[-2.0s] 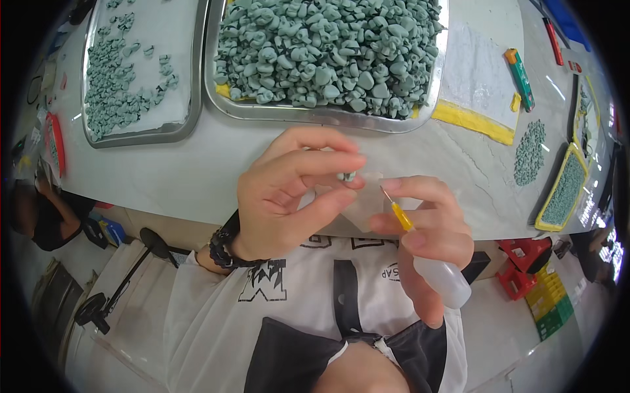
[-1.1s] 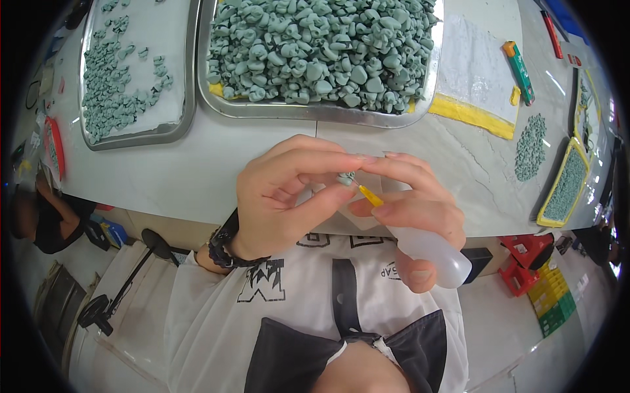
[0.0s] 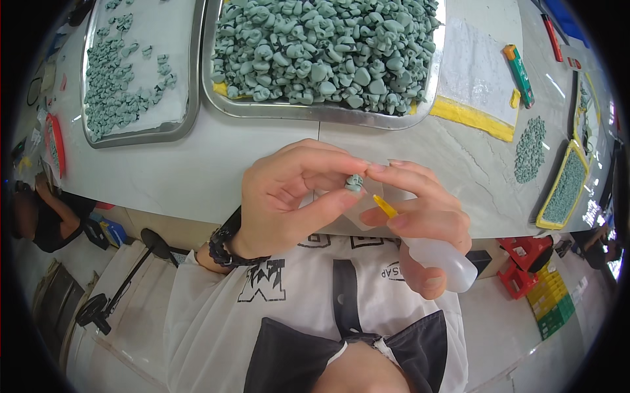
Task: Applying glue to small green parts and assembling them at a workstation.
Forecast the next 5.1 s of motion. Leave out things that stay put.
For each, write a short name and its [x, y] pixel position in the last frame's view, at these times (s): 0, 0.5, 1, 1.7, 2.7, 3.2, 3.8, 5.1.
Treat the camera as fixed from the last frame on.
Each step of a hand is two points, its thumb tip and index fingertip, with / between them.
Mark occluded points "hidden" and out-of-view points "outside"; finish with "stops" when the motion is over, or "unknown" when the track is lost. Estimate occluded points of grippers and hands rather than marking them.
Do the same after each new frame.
clear glue bottle with yellow nozzle: [433, 254] [434, 256] [434, 254] [445, 166] stops
small green figurine body: [354, 183] [354, 185] [354, 186] [345, 183] [341, 185] [340, 187] [346, 192] [361, 205]
left hand: [344, 197]/[357, 164] [342, 200]/[357, 167] [342, 200]/[357, 168] [336, 197]/[348, 169] [330, 196]/[344, 167] [326, 196]/[343, 169] [337, 203]/[349, 177] [344, 208]/[362, 197]
right hand: [432, 286]/[398, 222] [431, 284]/[393, 222] [432, 287]/[402, 222] [526, 309]/[547, 301] unknown

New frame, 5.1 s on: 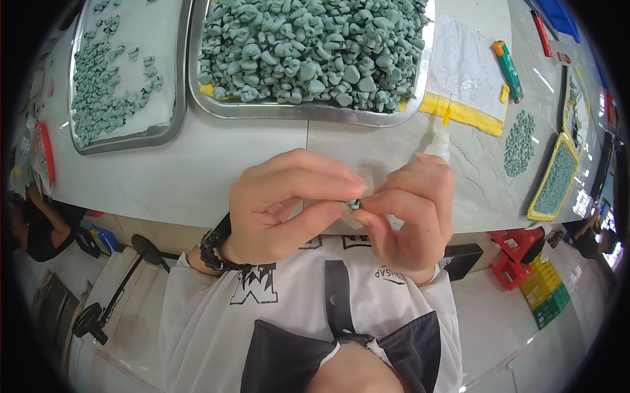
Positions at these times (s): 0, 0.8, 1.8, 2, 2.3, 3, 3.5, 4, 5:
clear glue bottle with yellow nozzle: [438, 149] [438, 149] [438, 149] [438, 149] [438, 149] [438, 149] [430, 167] [440, 255] [428, 249]
small green figurine body: [352, 204] [353, 203] [344, 190] hidden hidden hidden hidden hidden hidden
small green figurine body: hidden hidden hidden hidden outside outside [311, 207] [334, 178] [343, 185]
tiny green attachment piece: [358, 203] [358, 203] [348, 189] hidden hidden hidden hidden hidden hidden
left hand: [335, 207]/[353, 196] [334, 209]/[351, 197] [323, 200]/[339, 180] [288, 209]/[296, 192] [132, 100]/[125, 82] outside [299, 228]/[308, 217] [322, 190]/[331, 159] [330, 196]/[343, 167]
right hand: [347, 208]/[374, 198] [364, 209]/[377, 199] [558, 374]/[550, 375] [562, 353]/[550, 360] [533, 379]/[533, 386] outside [395, 203]/[445, 155] [449, 315]/[435, 226] [428, 279]/[383, 219]

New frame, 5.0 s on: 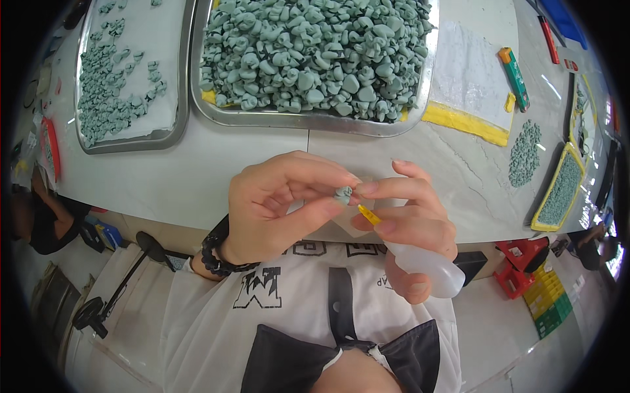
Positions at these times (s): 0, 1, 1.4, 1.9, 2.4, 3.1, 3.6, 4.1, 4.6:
clear glue bottle with yellow nozzle: [423, 262] [426, 263] [458, 235] [434, 174] stops
small green figurine body: [343, 195] [341, 195] [332, 194] [330, 198] [330, 195] [331, 194] [339, 196] [337, 196] hidden
left hand: [329, 205]/[342, 176] [326, 206]/[339, 177] [325, 210]/[333, 178] [318, 206]/[328, 180] [322, 203]/[332, 180] [323, 205]/[335, 181] stops
right hand: [422, 293]/[380, 230] [426, 297]/[393, 230] [437, 232]/[440, 191] [541, 145]/[546, 142] [534, 126]/[536, 123] [533, 124]/[538, 123] [472, 176]/[488, 171] [455, 155]/[460, 142] [451, 152]/[457, 144]

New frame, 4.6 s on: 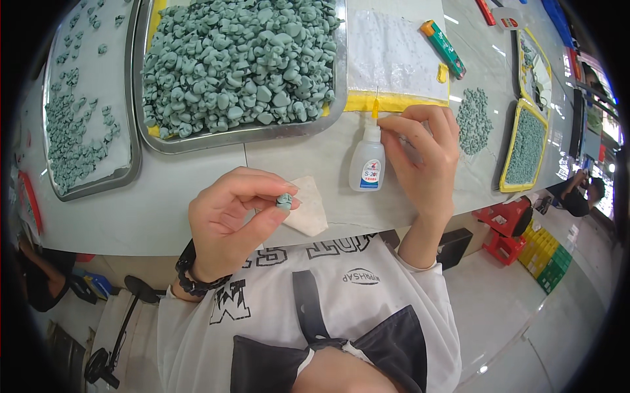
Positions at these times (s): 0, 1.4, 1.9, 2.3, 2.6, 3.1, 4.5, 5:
small green figurine body: hidden [302, 217] [301, 220] [296, 208] [299, 209] [291, 211] [215, 205] hidden
tiny green attachment piece: hidden [310, 208] [312, 219] [305, 206] [303, 207] [296, 209] hidden hidden
right hand: [391, 136]/[394, 126] [312, 206]/[325, 199] [306, 209]/[321, 204] [307, 210]/[314, 201] [306, 210]/[314, 199] [309, 217]/[312, 204] unknown

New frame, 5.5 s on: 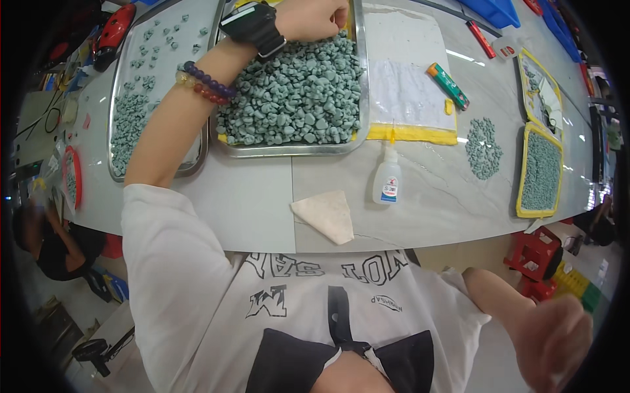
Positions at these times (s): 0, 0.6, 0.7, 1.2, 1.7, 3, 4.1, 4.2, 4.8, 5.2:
clear glue bottle with yellow nozzle: [387, 179] [414, 217] [423, 241] [370, 225] [374, 223] [400, 181] [399, 174] stops
small green figurine body: hidden [308, 210] [312, 203] [316, 194] [317, 195] [308, 199] [327, 212] [337, 224] [335, 242] [330, 216]
left hand: [334, 23]/[337, 20] [295, 220]/[309, 209] [299, 208]/[310, 190] [309, 206]/[321, 178] [309, 207]/[320, 181] [299, 209]/[310, 184] [316, 219]/[326, 189] [327, 233]/[340, 198] [327, 249]/[350, 217] [324, 233]/[339, 200]

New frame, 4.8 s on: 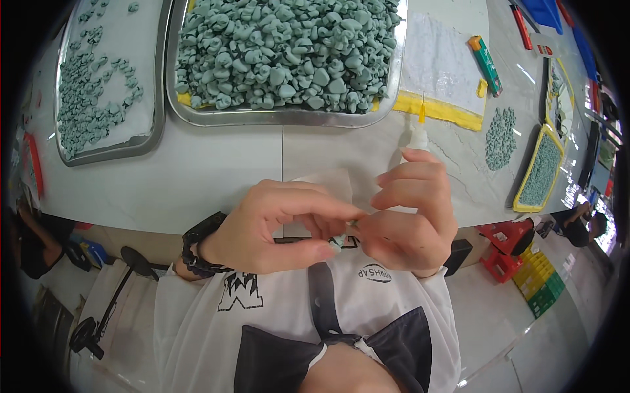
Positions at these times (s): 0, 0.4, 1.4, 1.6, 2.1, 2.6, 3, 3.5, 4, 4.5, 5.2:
clear glue bottle with yellow nozzle: [416, 147] [416, 147] [416, 147] [416, 147] [416, 147] [416, 147] [416, 147] [416, 147] [416, 147] [399, 162] [409, 256]
small green figurine body: [336, 243] [331, 213] [331, 219] [331, 215] hidden hidden hidden hidden hidden hidden hidden
tiny green attachment piece: [352, 224] [356, 233] [337, 219] [335, 215] hidden hidden hidden hidden hidden hidden hidden
left hand: [324, 249]/[356, 213] [323, 233]/[346, 194] [316, 220]/[330, 210] [314, 218]/[331, 207] [309, 208]/[328, 195] [300, 205]/[317, 196] [130, 93]/[133, 70] outside outside [300, 258]/[318, 254] [311, 200]/[322, 163]
right hand: [356, 229]/[365, 217] [350, 234]/[366, 221] [339, 227]/[352, 212] [343, 221]/[353, 209] [342, 210]/[343, 198] [338, 206]/[340, 196] [390, 205]/[405, 191] [430, 207]/[440, 200] [437, 188]/[444, 180] [376, 192]/[401, 148] [435, 300]/[383, 213]

